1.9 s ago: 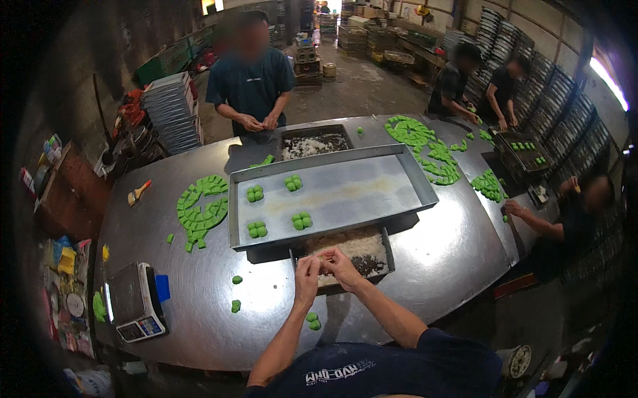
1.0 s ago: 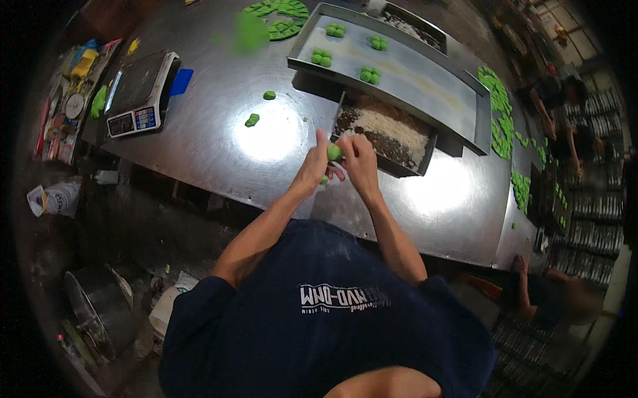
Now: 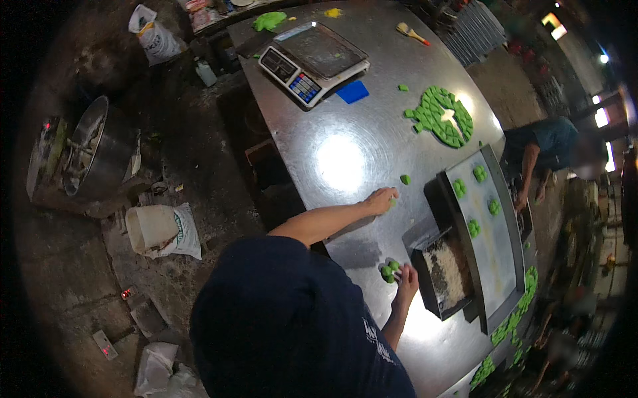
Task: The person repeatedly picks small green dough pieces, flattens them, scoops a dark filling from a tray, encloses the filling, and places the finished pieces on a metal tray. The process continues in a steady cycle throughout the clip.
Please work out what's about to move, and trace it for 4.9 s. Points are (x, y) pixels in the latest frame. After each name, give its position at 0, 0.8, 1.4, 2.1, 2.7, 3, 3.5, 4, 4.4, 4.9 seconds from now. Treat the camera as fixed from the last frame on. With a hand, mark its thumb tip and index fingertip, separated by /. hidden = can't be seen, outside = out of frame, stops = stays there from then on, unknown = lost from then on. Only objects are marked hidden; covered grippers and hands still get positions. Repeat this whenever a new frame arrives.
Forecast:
green dough piece: (394, 197) (448, 279) (444, 256) (440, 238) (460, 253) (458, 249) (462, 260) (459, 255) (466, 261) (471, 259)
left hand: (389, 208)/(395, 199) (440, 288)/(446, 277) (416, 213)/(416, 214) (416, 210)/(415, 212) (455, 241)/(453, 245) (445, 246)/(448, 241) (451, 257)/(454, 255) (451, 243)/(451, 247) (467, 251)/(467, 254) (465, 243)/(463, 250)
right hand: (405, 267)/(407, 262) (429, 272)/(427, 264) (422, 252)/(430, 249) (428, 238)/(433, 234) (452, 254)/(452, 248) (445, 252)/(451, 248) (454, 256)/(452, 257) (453, 253)/(451, 249) (455, 256)/(454, 255) (457, 257)/(461, 253)

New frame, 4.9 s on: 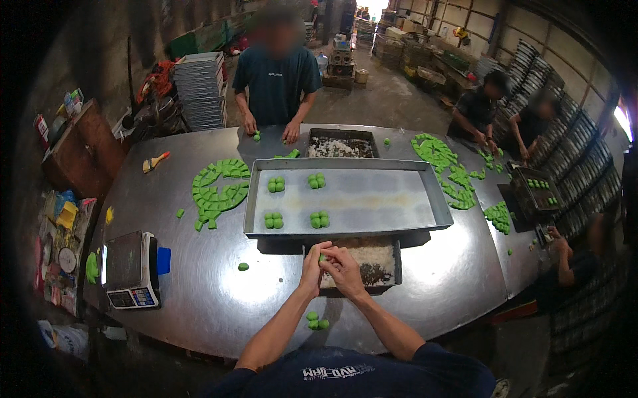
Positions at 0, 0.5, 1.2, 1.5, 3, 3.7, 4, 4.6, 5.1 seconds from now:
green dough piece: (323, 258) (323, 268) (324, 314) hidden hidden hidden hidden hidden hidden
cluster of green dough balls: (313, 320) (313, 320) (317, 318) (323, 318) (361, 218) stops
green dough piece: hidden hidden hidden hidden (205, 221) (214, 222) (231, 249) (266, 323) (266, 323)
left hand: (317, 246)/(330, 244) (332, 267)/(337, 265) (313, 320)/(302, 300) (319, 321)/(320, 310) (212, 249)/(213, 245) (231, 226)/(220, 217) (239, 241)/(237, 242) (235, 297)/(233, 299) (290, 317)/(289, 305)
right hand: (325, 262)/(326, 254) (325, 258)/(328, 254) (324, 317)/(324, 301) (324, 325)/(322, 305) (364, 220)/(376, 210) (333, 276)/(334, 272) (328, 272)/(330, 268) (308, 302)/(309, 300) (307, 314)/(307, 305)

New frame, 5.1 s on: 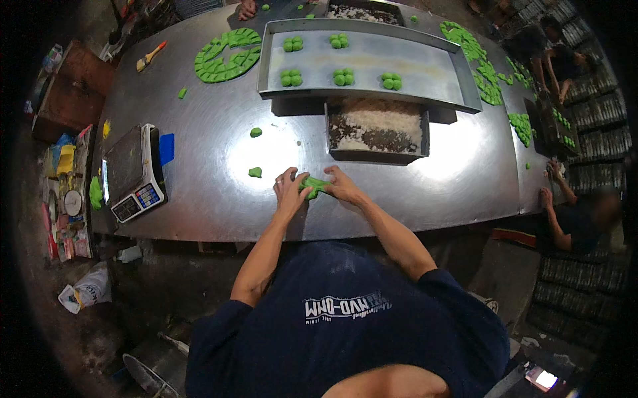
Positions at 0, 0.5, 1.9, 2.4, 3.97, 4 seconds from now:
green dough piece: (317, 184) (342, 173) (361, 133) (343, 133) (353, 124) (355, 123)
left hand: (307, 189)/(306, 175) (336, 167)/(335, 168) (270, 167)/(270, 161) (253, 190)/(254, 184) (351, 122)/(351, 121) (351, 122)/(352, 122)
right hand: (326, 184)/(326, 174) (347, 173)/(343, 165) (357, 141)/(358, 142) (342, 143)/(342, 145) (360, 121)/(356, 123) (361, 120)/(357, 122)

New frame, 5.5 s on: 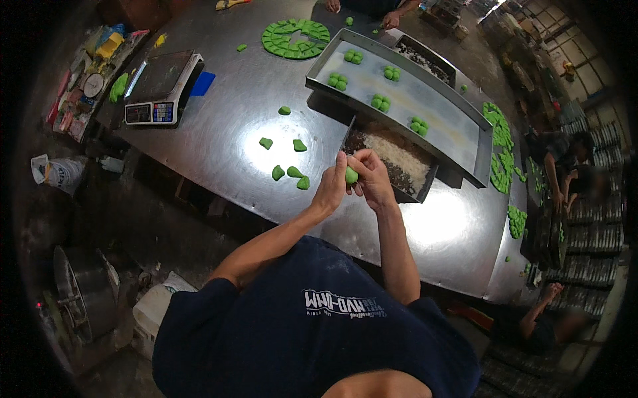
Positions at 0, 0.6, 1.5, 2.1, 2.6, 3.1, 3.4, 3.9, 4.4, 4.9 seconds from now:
green dough piece: (351, 175) (319, 189) (328, 196) (335, 201) stops
green dough piece: (303, 183) (303, 183) (346, 186) hidden hidden (382, 156) (385, 149) (373, 138) (387, 139) (379, 133)
left hand: (337, 153)/(358, 177) (283, 178)/(286, 178) (358, 196)/(365, 168) (302, 134)/(307, 133) (299, 134)/(305, 134) (291, 131)/(297, 131) (362, 128)/(366, 132) (373, 144)/(374, 140) (387, 134)/(388, 133) (378, 120)/(390, 128)
right hand: (352, 161)/(354, 166) (313, 193)/(321, 184) (349, 182)/(343, 176) (361, 175)/(367, 158) (365, 168)/(369, 156) (378, 161)/(385, 148) (385, 155)/(386, 145) (372, 150)/(376, 140) (389, 142)/(388, 141) (378, 142)/(381, 129)

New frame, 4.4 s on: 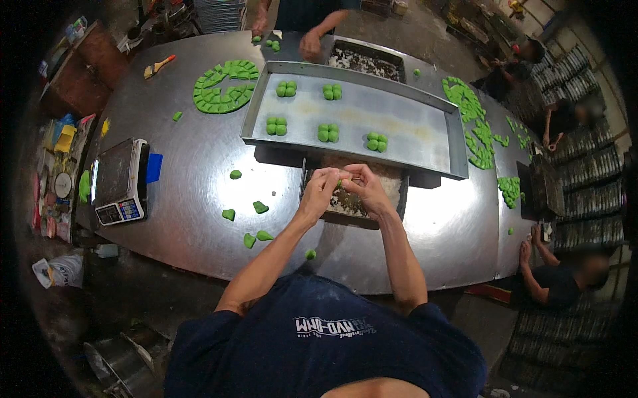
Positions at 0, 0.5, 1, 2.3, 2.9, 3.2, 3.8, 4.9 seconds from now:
green dough piece: (340, 181) (328, 183) (338, 192) (314, 255) stops
green dough piece: (264, 236) (264, 236) (264, 236) (264, 236) (261, 232) (287, 252) (331, 193) (328, 183)
left hand: (338, 175)/(342, 169) (325, 162)/(341, 165) (341, 184)/(345, 166) (234, 249)/(241, 244) (235, 237)/(240, 227) (299, 256)/(305, 230) (280, 204)/(282, 194) (318, 169)/(333, 176)
right hand: (344, 180)/(345, 177) (330, 189)/(330, 175) (344, 179)/(343, 182) (311, 259)/(313, 238) (263, 236)/(268, 231) (292, 243)/(290, 233) (327, 198)/(330, 183) (334, 185)/(332, 176)

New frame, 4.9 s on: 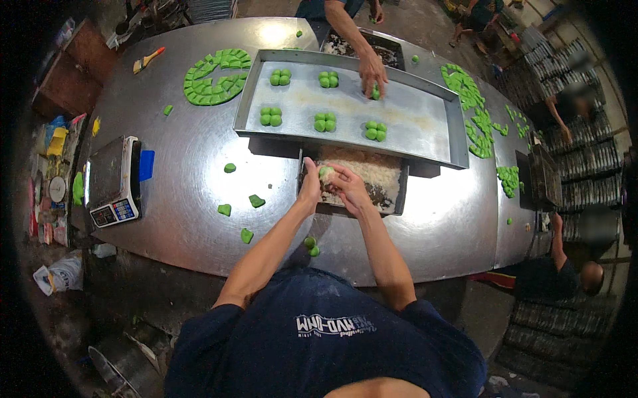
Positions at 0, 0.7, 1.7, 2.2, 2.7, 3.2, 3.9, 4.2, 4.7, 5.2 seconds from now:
green dough piece: (326, 174) (332, 178) (323, 184) (307, 207) (297, 236) (321, 248) stops
green dough piece: (256, 201) (256, 201) (256, 201) (256, 201) (256, 201) (256, 201) (246, 222) (263, 233) (311, 229) (325, 194)
left hand: (315, 160)/(331, 166) (325, 176)/(328, 174) (315, 161)/(334, 160) (294, 183)/(308, 192) (278, 205)/(317, 216) (270, 250)/(274, 246) (208, 234)/(222, 224) (239, 206)/(264, 192) (320, 236)/(312, 203) (225, 193)/(228, 185)
right hand: (331, 176)/(330, 166) (329, 177)/(332, 175) (322, 176)/(321, 173) (307, 206)/(307, 194) (302, 226)/(302, 214) (316, 254)/(325, 233) (244, 217)/(243, 215) (265, 235)/(266, 224) (316, 213)/(315, 214) (323, 202)/(327, 202)

